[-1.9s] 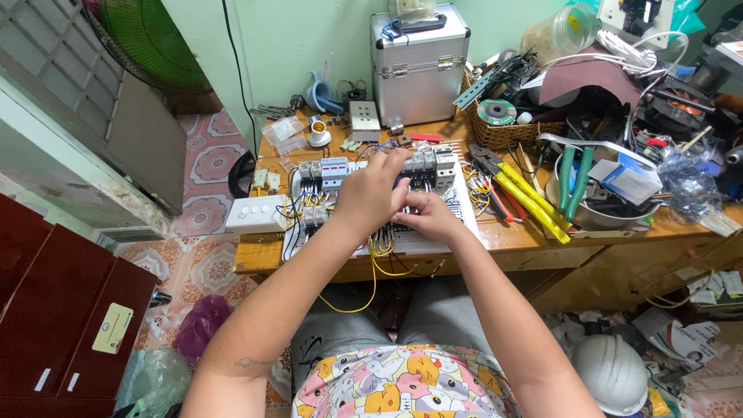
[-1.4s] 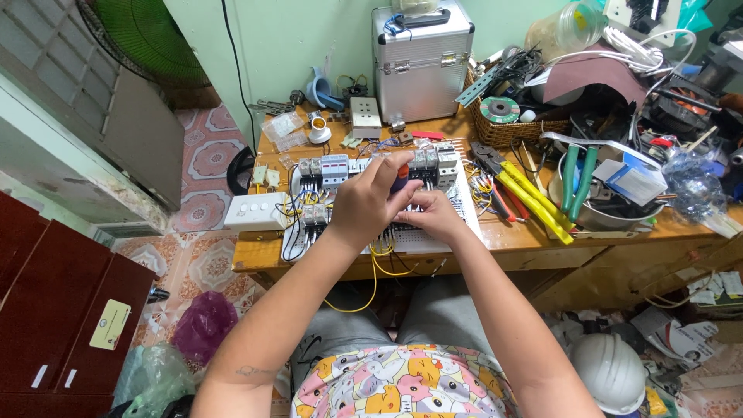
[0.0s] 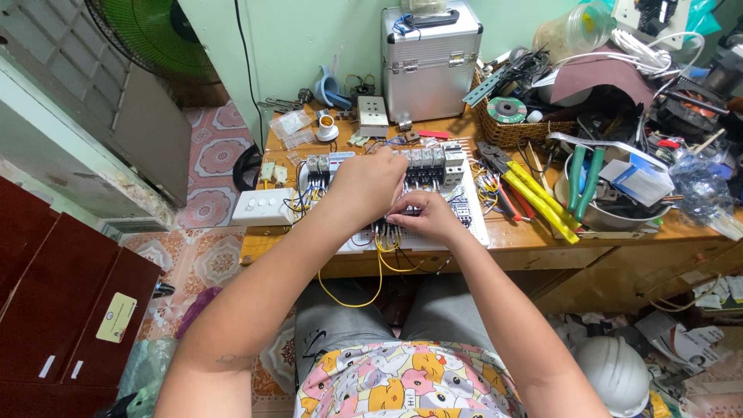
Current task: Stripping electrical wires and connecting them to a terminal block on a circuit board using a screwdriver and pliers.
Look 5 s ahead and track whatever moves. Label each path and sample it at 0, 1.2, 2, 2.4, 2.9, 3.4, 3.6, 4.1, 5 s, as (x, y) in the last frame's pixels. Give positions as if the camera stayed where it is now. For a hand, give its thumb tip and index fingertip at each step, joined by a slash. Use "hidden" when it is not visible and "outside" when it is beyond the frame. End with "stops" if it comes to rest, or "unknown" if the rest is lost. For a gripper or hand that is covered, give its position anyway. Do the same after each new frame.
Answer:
left hand: (401, 178)/(394, 173) (408, 172)/(411, 142) (413, 183)/(406, 142) (400, 170)/(377, 142) (403, 180)/(384, 155) (405, 179)/(385, 155) (401, 181)/(403, 140) (395, 169)/(385, 144) (403, 172)/(398, 155)

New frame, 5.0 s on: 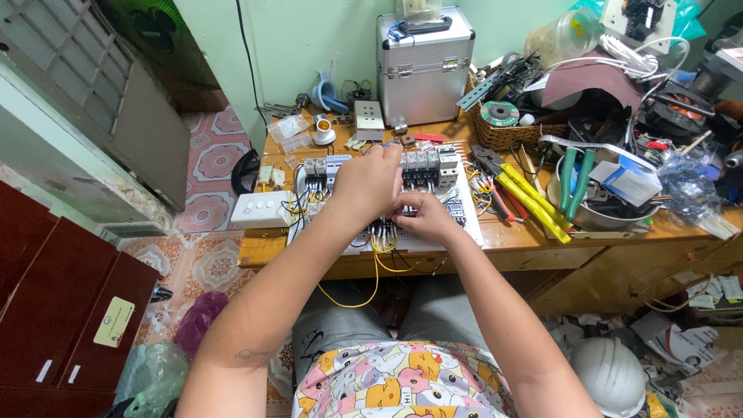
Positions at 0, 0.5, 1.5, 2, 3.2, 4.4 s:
orange and blue screwdriver: hidden (391, 181) (338, 298) (358, 314) stops
left hand: (397, 173)/(393, 156) (388, 187)/(394, 154) (339, 307)/(342, 288) (366, 321)/(364, 307) stops
right hand: (391, 221)/(387, 216) (392, 221)/(388, 214) (411, 234)/(404, 227) (394, 248)/(389, 245) (390, 252)/(388, 248) (392, 246)/(393, 243)

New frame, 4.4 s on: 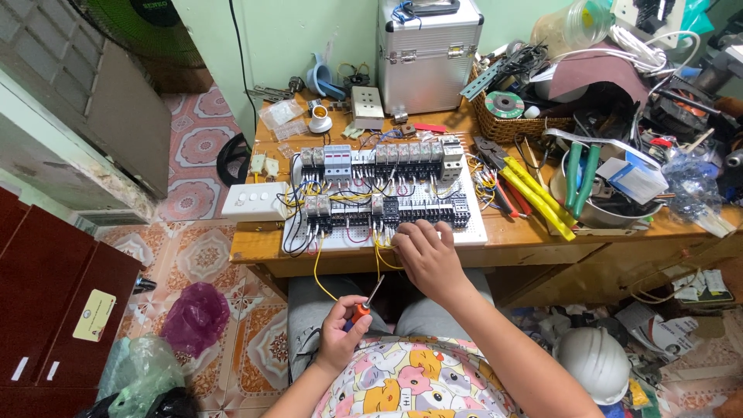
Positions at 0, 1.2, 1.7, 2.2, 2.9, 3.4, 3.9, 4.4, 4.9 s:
orange and blue screwdriver: (361, 311) (362, 310) (363, 310) (354, 306) (328, 236) (365, 195) (377, 189) (399, 179) (403, 183)
left hand: (368, 319)/(367, 303) (369, 318)/(368, 302) (370, 317)/(368, 302) (356, 315)/(360, 299) (325, 247)/(312, 221) (366, 191)/(350, 158) (382, 187)/(373, 154) (406, 180)/(419, 140) (414, 171)/(425, 149)
right hand: (397, 245)/(397, 242) (493, 164)/(492, 161) (443, 195)/(447, 193) (379, 264)/(384, 263) (407, 235)/(401, 226) (392, 229)/(393, 212) (397, 224)/(396, 207) (395, 212)/(390, 204) (394, 213)/(395, 205)

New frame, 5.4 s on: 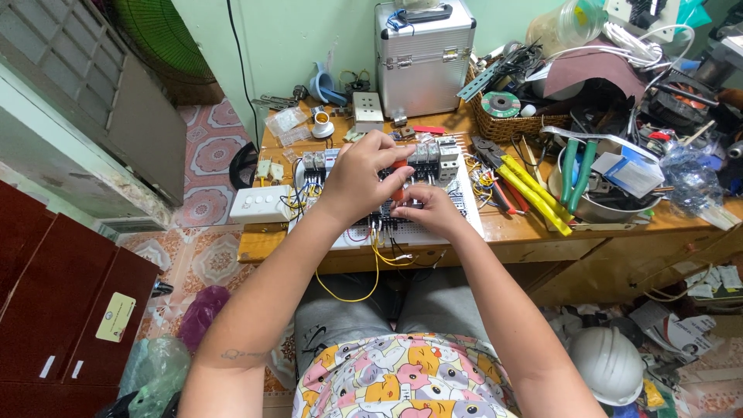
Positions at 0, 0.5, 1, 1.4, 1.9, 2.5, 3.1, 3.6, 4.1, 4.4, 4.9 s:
left hand: (405, 169)/(413, 149) (410, 174)/(415, 156) (398, 170)/(417, 146) (400, 168)/(415, 147) (410, 170)/(413, 148) (406, 168)/(421, 151) (403, 174)/(421, 163) (401, 177)/(441, 141) (419, 170)/(426, 146) (415, 167)/(426, 134) (411, 174)/(415, 140)

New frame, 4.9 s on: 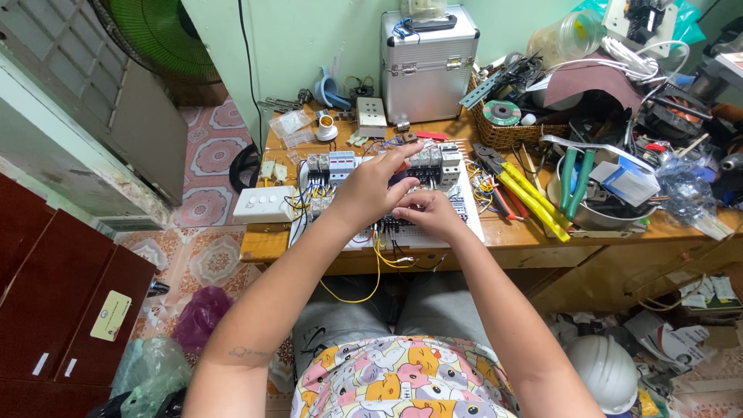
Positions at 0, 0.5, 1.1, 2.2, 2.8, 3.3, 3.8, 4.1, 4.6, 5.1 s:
left hand: (415, 178)/(420, 145) (409, 169)/(410, 143) (408, 170)/(413, 156) (405, 167)/(411, 155) (401, 169)/(413, 156) (406, 170)/(418, 150) stops

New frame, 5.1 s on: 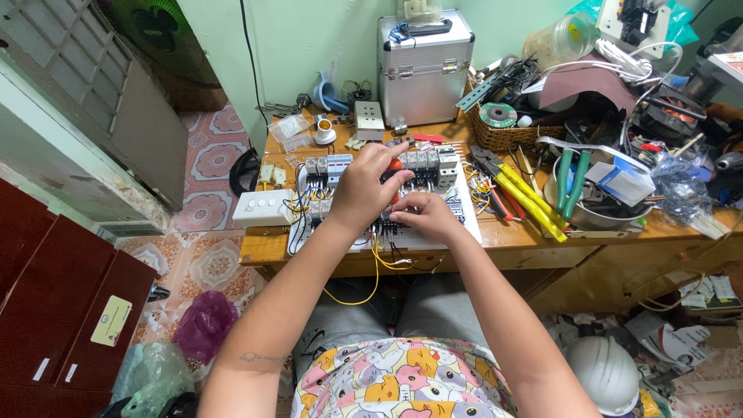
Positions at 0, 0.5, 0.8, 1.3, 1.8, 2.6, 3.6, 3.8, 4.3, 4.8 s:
left hand: (408, 171)/(407, 145) (407, 167)/(403, 150) (401, 166)/(397, 151) (401, 169)/(398, 156) (391, 176)/(405, 149) (398, 166)/(404, 149) (390, 178)/(410, 156) (402, 178)/(403, 159) (409, 186)/(402, 159) (398, 194)/(403, 160)

